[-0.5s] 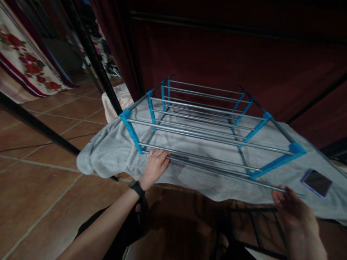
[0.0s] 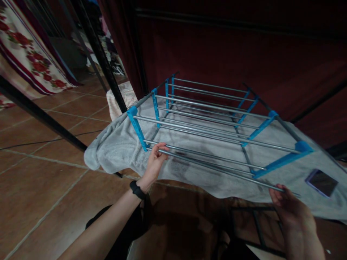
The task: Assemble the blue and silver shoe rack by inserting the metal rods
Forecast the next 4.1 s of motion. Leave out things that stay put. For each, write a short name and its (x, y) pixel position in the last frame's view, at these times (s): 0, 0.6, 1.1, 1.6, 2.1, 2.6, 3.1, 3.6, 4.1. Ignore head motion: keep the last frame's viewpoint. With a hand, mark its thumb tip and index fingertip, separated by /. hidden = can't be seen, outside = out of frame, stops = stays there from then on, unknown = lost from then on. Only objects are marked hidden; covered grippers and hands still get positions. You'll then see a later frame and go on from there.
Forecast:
silver metal rod: (217, 170) (207, 165) (203, 164) (198, 163) (194, 161) (194, 161) (193, 162) (195, 161) (195, 166)
left hand: (168, 154)/(166, 145) (168, 151)/(165, 152) (175, 153)/(174, 153) (180, 154)/(178, 156) (179, 156)/(178, 157) (179, 157)/(180, 158) (180, 157)/(181, 159) (193, 166)/(189, 170) (187, 168)/(190, 165)
right hand: (282, 193)/(284, 189) (267, 187)/(267, 181) (255, 182)/(256, 177) (250, 178)/(251, 177) (246, 173)/(248, 173) (250, 171)/(250, 174) (247, 170)/(249, 172) (246, 171)/(249, 174) (245, 174)/(248, 175)

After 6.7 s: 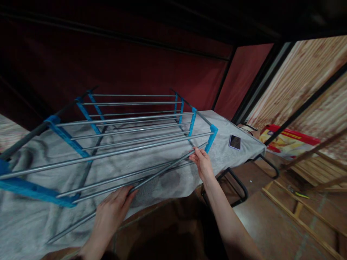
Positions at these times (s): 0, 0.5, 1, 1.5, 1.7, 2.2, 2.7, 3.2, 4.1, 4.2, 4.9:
silver metal rod: (152, 178) (153, 174) (151, 172) (144, 170) (141, 171) (138, 172) (141, 169) (142, 167) stops
left hand: (135, 195)/(134, 189) (136, 189)/(134, 183) (136, 186)/(134, 180) (131, 178)/(132, 172) (128, 179)/(128, 170) outside outside/(34, 184) outside/(33, 186) outside/(33, 185) outside/(37, 186) (2, 190)/(37, 186)
right hand: (196, 148)/(195, 151) (196, 147)/(195, 150) (198, 147)/(196, 150) (174, 157)/(172, 159) stops

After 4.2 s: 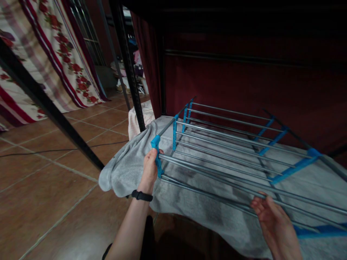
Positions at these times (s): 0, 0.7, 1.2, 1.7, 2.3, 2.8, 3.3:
silver metal rod: (230, 176) (230, 176) (230, 176) (230, 176) (227, 173) (227, 170) (226, 169)
left hand: (154, 149)/(161, 154) (155, 149)/(161, 154) (155, 149)/(161, 154) (155, 149)/(161, 153) (155, 149)/(159, 149) (157, 149)/(161, 151) (157, 148)/(161, 147)
right hand: (267, 198)/(263, 198) (265, 197)/(261, 197) (264, 197)/(261, 200) (264, 199)/(256, 188) (265, 186)/(259, 181) (264, 182)/(259, 179) (264, 182)/(259, 180)

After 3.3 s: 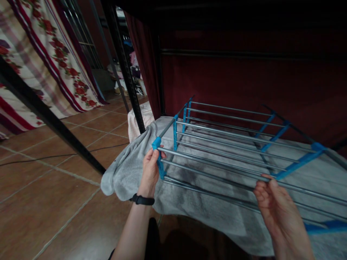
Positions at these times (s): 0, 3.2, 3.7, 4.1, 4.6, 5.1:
blue and silver shoe rack: (224, 154) (230, 152) (240, 152) (240, 153) (235, 155) (235, 155)
silver metal rod: (230, 169) (247, 173) stops
silver metal rod: hidden (234, 197) (234, 197) (233, 197) (223, 189) (229, 191)
left hand: (158, 150)/(162, 149) (155, 148)/(161, 145) (186, 167)/(187, 157) (223, 197)/(229, 192) (210, 192)/(221, 188) (215, 195)/(225, 190)

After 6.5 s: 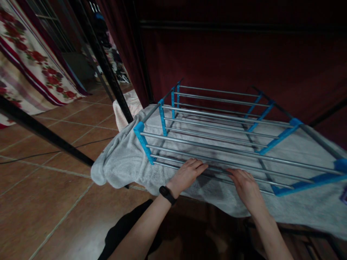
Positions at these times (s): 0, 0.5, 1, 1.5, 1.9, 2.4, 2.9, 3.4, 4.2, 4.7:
blue and silver shoe rack: (217, 136) (217, 136) (216, 136) (217, 136) (215, 135) (210, 133) (208, 129) stops
silver metal rod: (214, 168) (214, 169) (214, 170) (215, 170) (215, 169) (208, 166) (204, 164) stops
left hand: (201, 172)/(209, 168) (145, 152)/(146, 152) (154, 159)/(155, 153) (155, 157)/(154, 153) (154, 156)/(151, 150) (198, 179)/(203, 173) (201, 172)/(202, 168) stops
right hand: (230, 177)/(226, 171) (230, 178)/(226, 171) (230, 179)/(226, 172) (231, 179)/(226, 171) (231, 179)/(226, 169) (320, 202)/(313, 199) (277, 196)/(277, 192) (276, 190)/(278, 191) stops

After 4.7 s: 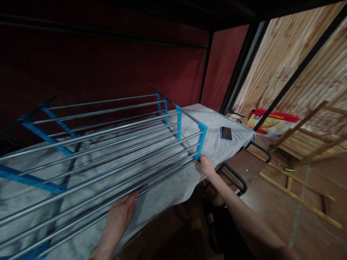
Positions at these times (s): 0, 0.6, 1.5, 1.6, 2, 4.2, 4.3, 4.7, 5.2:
blue and silver shoe rack: (124, 147) (125, 147) (125, 147) (125, 147) (126, 147) (141, 148) (141, 148) hidden hidden
left hand: (135, 200)/(138, 193) (135, 200)/(139, 194) (136, 199)/(140, 193) (136, 199)/(140, 193) (136, 199)/(141, 193) (4, 232)/(14, 228) (9, 226)/(18, 225) unknown
right hand: (197, 162)/(197, 161) (196, 163)/(197, 160) (197, 163)/(198, 160) (197, 163)/(198, 160) (196, 163)/(198, 160) (98, 172)/(100, 173) (106, 175)/(103, 176) (104, 175)/(100, 178) unknown

